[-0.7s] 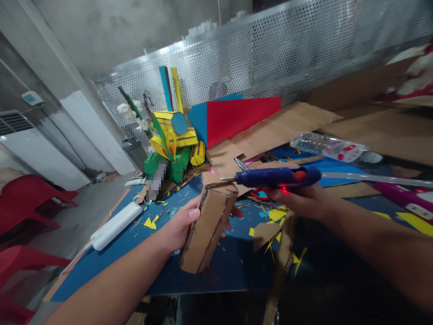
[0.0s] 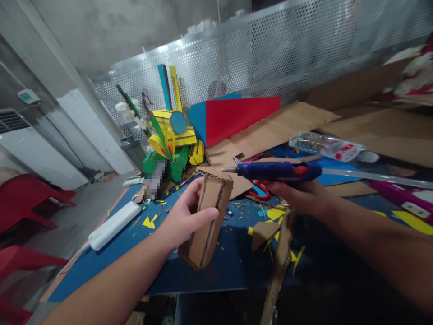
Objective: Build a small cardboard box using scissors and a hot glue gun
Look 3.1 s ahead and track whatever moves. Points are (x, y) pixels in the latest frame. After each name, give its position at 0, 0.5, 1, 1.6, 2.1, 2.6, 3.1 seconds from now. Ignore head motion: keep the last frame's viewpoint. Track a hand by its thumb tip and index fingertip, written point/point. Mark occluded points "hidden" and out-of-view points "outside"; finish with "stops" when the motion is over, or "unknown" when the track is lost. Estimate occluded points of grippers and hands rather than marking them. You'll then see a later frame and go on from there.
small cardboard box: (206, 219) (204, 217) (208, 222) (212, 229) (212, 230) (211, 231) (204, 224)
blue hot glue gun: (277, 172) (271, 177) (267, 179) (264, 177) (266, 179) (263, 178) (268, 173)
left hand: (217, 209)/(217, 183) (209, 190)/(211, 181) (213, 193)/(215, 183) (215, 194)/(219, 189) (214, 194)/(218, 189) (215, 195)/(220, 190) (207, 189)/(221, 192)
right hand: (261, 188)/(253, 181) (252, 191)/(258, 188) (249, 192)/(255, 188) (246, 190)/(247, 181) (246, 193)/(246, 184) (244, 190)/(250, 184) (248, 186)/(252, 179)

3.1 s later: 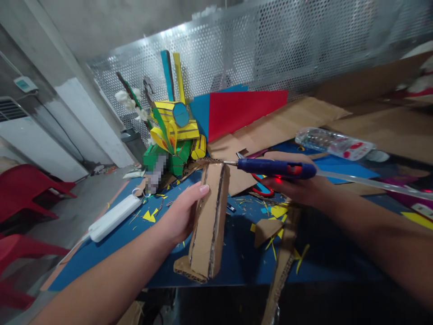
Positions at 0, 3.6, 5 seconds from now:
small cardboard box: (208, 219) hidden (203, 181)
blue hot glue gun: (275, 169) (280, 181) (264, 144)
right hand: (254, 182)/(258, 175) (259, 192)/(265, 185) (249, 151)/(248, 161)

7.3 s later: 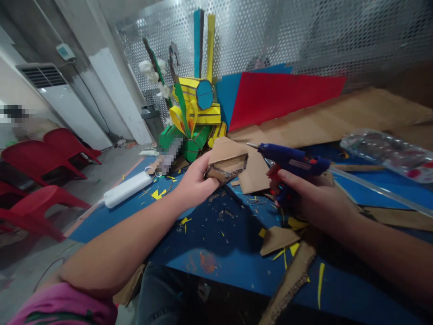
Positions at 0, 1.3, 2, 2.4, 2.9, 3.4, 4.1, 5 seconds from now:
small cardboard box: (227, 161) (219, 166) (218, 169) (219, 164) (219, 153) (224, 153) (220, 153) (219, 154)
blue hot glue gun: (291, 162) (286, 165) (286, 165) (287, 166) (293, 174) stops
left hand: (224, 179)/(237, 155) (209, 179)/(216, 165) (211, 150)/(220, 152) (214, 154)/(223, 146) (228, 158)/(218, 128) (227, 164)/(220, 138) (224, 158)/(212, 133) (212, 150)/(203, 136)
right hand: (273, 169)/(269, 173) (268, 172)/(265, 177) (266, 173)/(265, 178) (268, 174)/(267, 179) (272, 181)/(273, 191) (274, 183)/(277, 199) (278, 184)/(274, 194) (271, 184)/(265, 186)

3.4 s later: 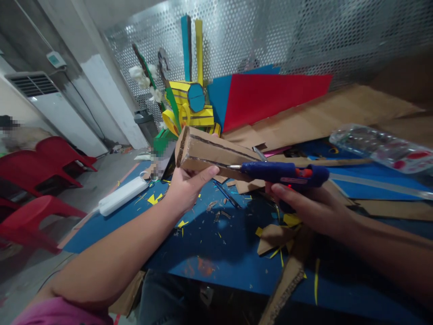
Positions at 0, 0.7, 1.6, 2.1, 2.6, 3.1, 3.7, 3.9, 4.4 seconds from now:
small cardboard box: (216, 155) (212, 155) (212, 156) (205, 154) (196, 153) (199, 159) (200, 166) (200, 167) (205, 164)
blue hot glue gun: (284, 175) (287, 173) (286, 174) (293, 166) (291, 164) (290, 162) (288, 164) (288, 165) (291, 157)
left hand: (219, 166)/(212, 140) (215, 160)/(203, 136) (203, 153)/(195, 139) (188, 143)/(189, 136) (172, 138)/(185, 140) (177, 141)/(191, 144) (187, 144)/(207, 146) (186, 145)/(203, 144) (201, 148)/(206, 147)
right hand: (266, 183)/(271, 198) (269, 183)/(268, 193) (264, 183)/(258, 185) (270, 177)/(274, 188) unknown

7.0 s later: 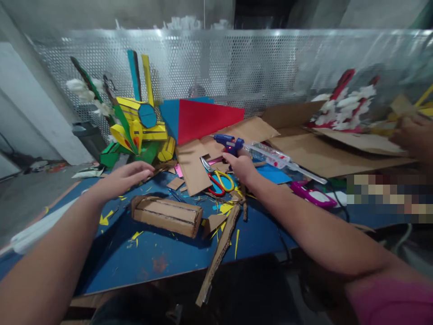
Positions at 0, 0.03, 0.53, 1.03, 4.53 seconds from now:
small cardboard box: (167, 216) (167, 216) (170, 212) (173, 211) (181, 199)
blue hot glue gun: (231, 144) (231, 145) (247, 165) (265, 175) hidden
notched flat cardboard sheet: (193, 166) (193, 166) (193, 166) (193, 166) (182, 169)
left hand: (152, 173)/(154, 174) (153, 173)/(155, 177) (144, 214)/(162, 193) (145, 213)/(159, 195) (161, 188)/(168, 180)
right hand: (222, 152)/(220, 151) (223, 153)/(222, 151) (246, 172)/(247, 166) (260, 183)/(256, 173) (195, 183)/(195, 151)

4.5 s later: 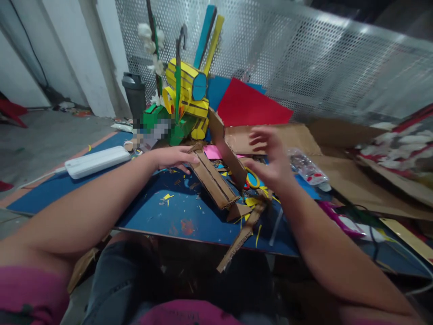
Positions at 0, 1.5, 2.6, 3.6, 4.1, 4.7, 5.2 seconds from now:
small cardboard box: (214, 180) (211, 170) (205, 167) stops
notched flat cardboard sheet: (227, 152) (220, 119) (207, 123) (205, 118) (204, 117) (206, 112) (208, 117)
left hand: (200, 164)/(203, 159) (198, 132)/(212, 141) (194, 121)/(205, 135) (192, 123)/(204, 134) (193, 123)/(206, 137) (193, 122)/(206, 135) (191, 120)/(206, 135)
right hand: (235, 170)/(243, 138) (248, 166)/(226, 148) (227, 198)/(230, 151) (221, 195)/(219, 158) (220, 196)/(217, 158) (220, 196)/(216, 159) (217, 198)/(213, 156)

